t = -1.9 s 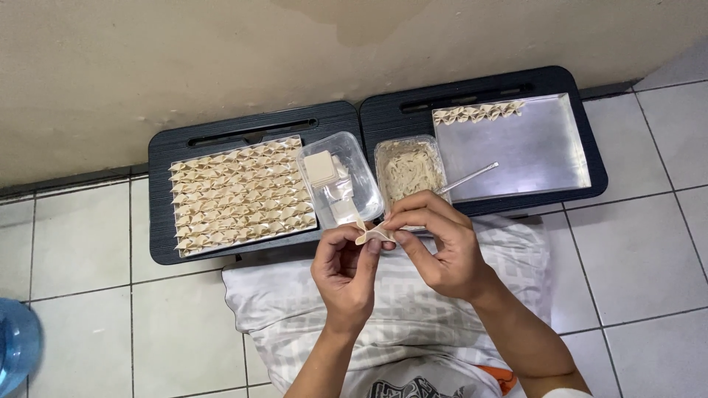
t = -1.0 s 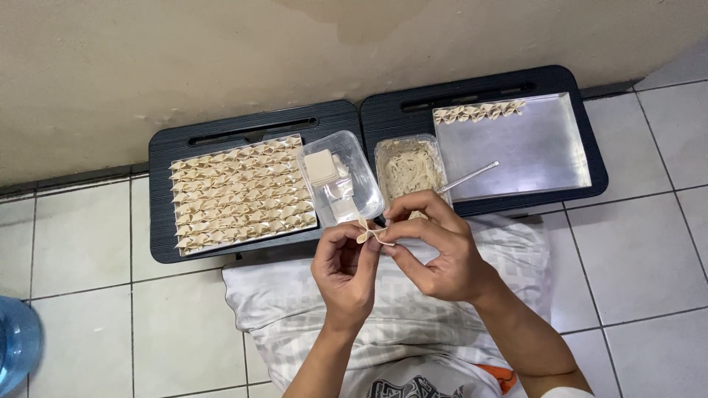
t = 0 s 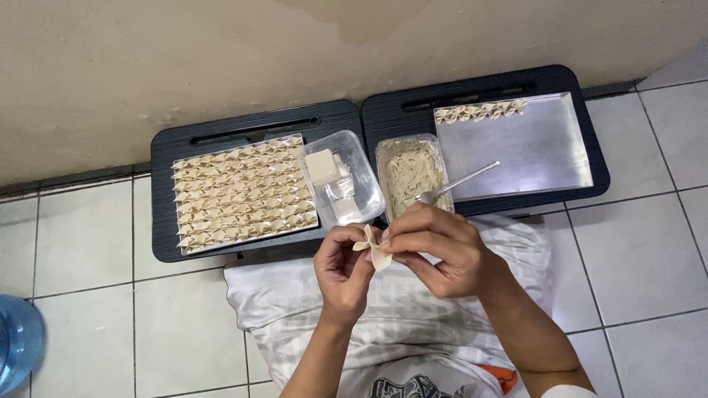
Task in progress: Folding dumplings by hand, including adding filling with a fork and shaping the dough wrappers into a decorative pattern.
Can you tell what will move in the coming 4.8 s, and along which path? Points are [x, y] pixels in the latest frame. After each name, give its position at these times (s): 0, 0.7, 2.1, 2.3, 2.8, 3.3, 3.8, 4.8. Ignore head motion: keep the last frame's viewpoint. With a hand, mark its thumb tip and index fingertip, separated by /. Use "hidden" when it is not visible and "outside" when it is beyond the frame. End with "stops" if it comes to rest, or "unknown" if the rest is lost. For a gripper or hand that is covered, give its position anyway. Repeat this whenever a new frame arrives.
flower-shaped dumpling: [374, 247] [382, 251] [392, 260] [390, 260] [391, 260] [390, 263] [391, 264] [410, 244]
left hand: [377, 250]/[367, 248] [384, 254]/[378, 252] [387, 266]/[383, 256] [387, 264]/[382, 257] [386, 266]/[381, 257] [388, 268]/[382, 259] [387, 268]/[383, 261] [395, 250]/[396, 233]
right hand: [391, 251]/[387, 251] [391, 254]/[395, 252] [399, 263]/[412, 239] [396, 267]/[413, 242] [399, 266]/[414, 241] [401, 268]/[417, 243] [398, 268]/[416, 247] [413, 245]/[409, 239]

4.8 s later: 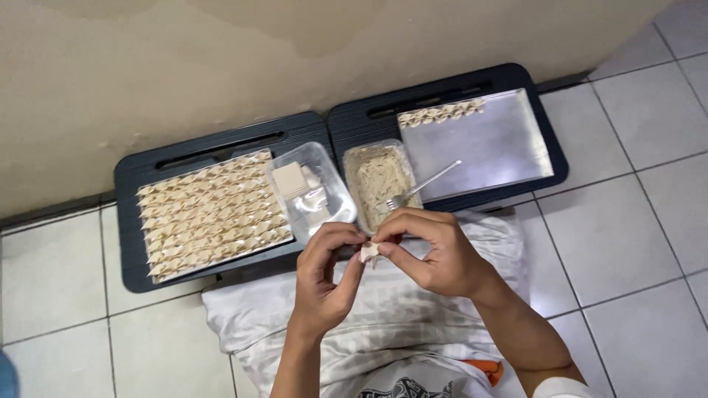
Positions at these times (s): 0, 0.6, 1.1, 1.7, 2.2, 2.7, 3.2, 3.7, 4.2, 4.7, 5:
flower-shaped dumpling: [370, 251] [506, 110] [489, 96] [485, 96] [488, 94] [486, 96] [499, 91] stops
square dumpling wrapper: [289, 179] [289, 179] [289, 179] [289, 179] [289, 179] [289, 179] [289, 179] [289, 179] [289, 179] [303, 167] [300, 165]
left hand: [366, 257]/[365, 241] [387, 231]/[393, 226] [386, 215]/[393, 211] [391, 215]/[397, 209] [390, 217]/[397, 210] [389, 217]/[394, 211] [366, 219]/[371, 215] [325, 219]/[327, 209] [314, 237]/[316, 229] stops
right hand: [383, 251]/[377, 246] [509, 113]/[509, 110] [490, 100]/[488, 101] [485, 100]/[485, 97] [482, 111]/[486, 91] [486, 108]/[485, 97] [506, 104]/[511, 85] [412, 182]/[406, 164] [325, 180]/[304, 155] [327, 179]/[313, 161] [321, 165]/[323, 162]

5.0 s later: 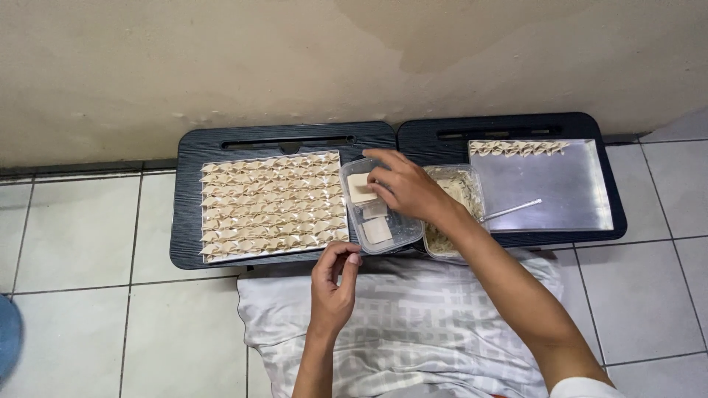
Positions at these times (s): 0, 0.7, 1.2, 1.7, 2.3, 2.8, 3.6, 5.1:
square dumpling wrapper: [362, 187] [418, 232] [420, 222] [432, 224] [435, 225] [431, 220] [450, 236] [466, 246]
metal fork: [500, 213] [500, 213] [471, 227] [479, 214] [476, 195] [485, 196] [482, 222] [501, 252]
left hand: [357, 257]/[362, 251] [400, 233]/[414, 237] [397, 221]/[404, 221] [407, 222]/[414, 227] [412, 223]/[419, 230] [409, 225]/[411, 236] [412, 230]/[424, 254] [426, 254]/[439, 260]
right hand: [372, 187]/[375, 185] [430, 247]/[424, 239] [479, 223]/[479, 213] [493, 212]/[487, 213] [485, 196]/[482, 201] [505, 202]/[497, 200] [505, 224]/[482, 225] [555, 254]/[520, 244]

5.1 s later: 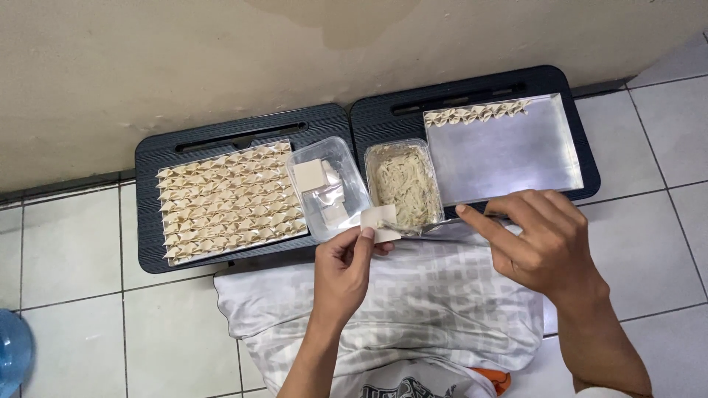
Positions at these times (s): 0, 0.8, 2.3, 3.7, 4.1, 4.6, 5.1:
square dumpling wrapper: [379, 223] [382, 221] [386, 225] [382, 222] [376, 214] [367, 209] [356, 207]
metal fork: [440, 223] [447, 218] [453, 232] [460, 224] [458, 216] [452, 183] [429, 177]
left hand: [370, 233]/[387, 238] [373, 232]/[388, 229] [378, 233]/[391, 239] [374, 231]/[394, 242] [366, 224]/[385, 231] [353, 216]/[370, 209] [343, 213]/[358, 205]
right hand: [506, 218]/[465, 212] [502, 218]/[463, 212] [511, 231]/[477, 228] [516, 230]/[474, 217] [502, 224]/[473, 208] [490, 188]/[472, 184] [452, 182]/[443, 175]

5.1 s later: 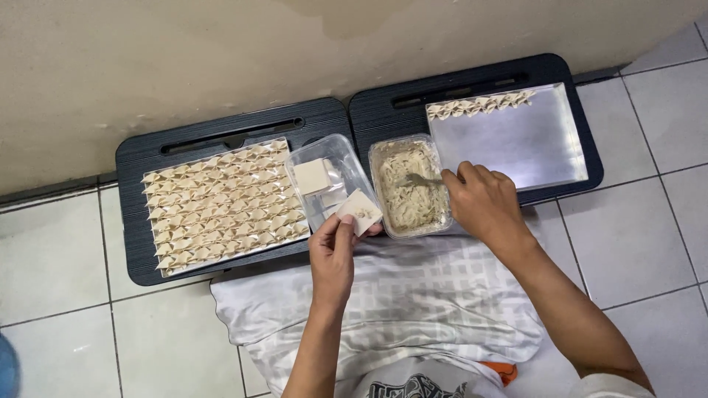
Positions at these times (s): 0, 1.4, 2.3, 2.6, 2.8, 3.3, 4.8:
square dumpling wrapper: [360, 212] [378, 238] stops
metal fork: [438, 181] [438, 208] stops
left hand: [347, 219]/[361, 210] [384, 259]/[388, 236] [389, 247]/[398, 239] [388, 246]/[398, 240] [387, 247]/[399, 240] [392, 247]/[400, 239] [402, 245]/[407, 246]
right hand: [457, 182]/[447, 174] [399, 238]/[402, 243] [401, 236]/[407, 220] [401, 234]/[402, 227] [400, 236]/[402, 227] [405, 235]/[406, 216] [402, 235]/[401, 226]

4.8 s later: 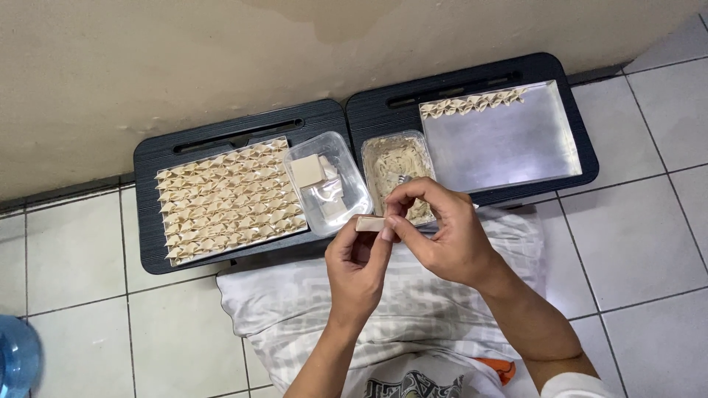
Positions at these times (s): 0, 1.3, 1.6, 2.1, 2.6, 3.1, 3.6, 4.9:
left hand: [391, 229]/[396, 231] [378, 225]/[383, 229] [377, 227]/[382, 229] [390, 225]/[393, 230] [380, 225]/[382, 231] [374, 226]/[380, 231] [390, 224]/[394, 230] [380, 224]/[385, 230]

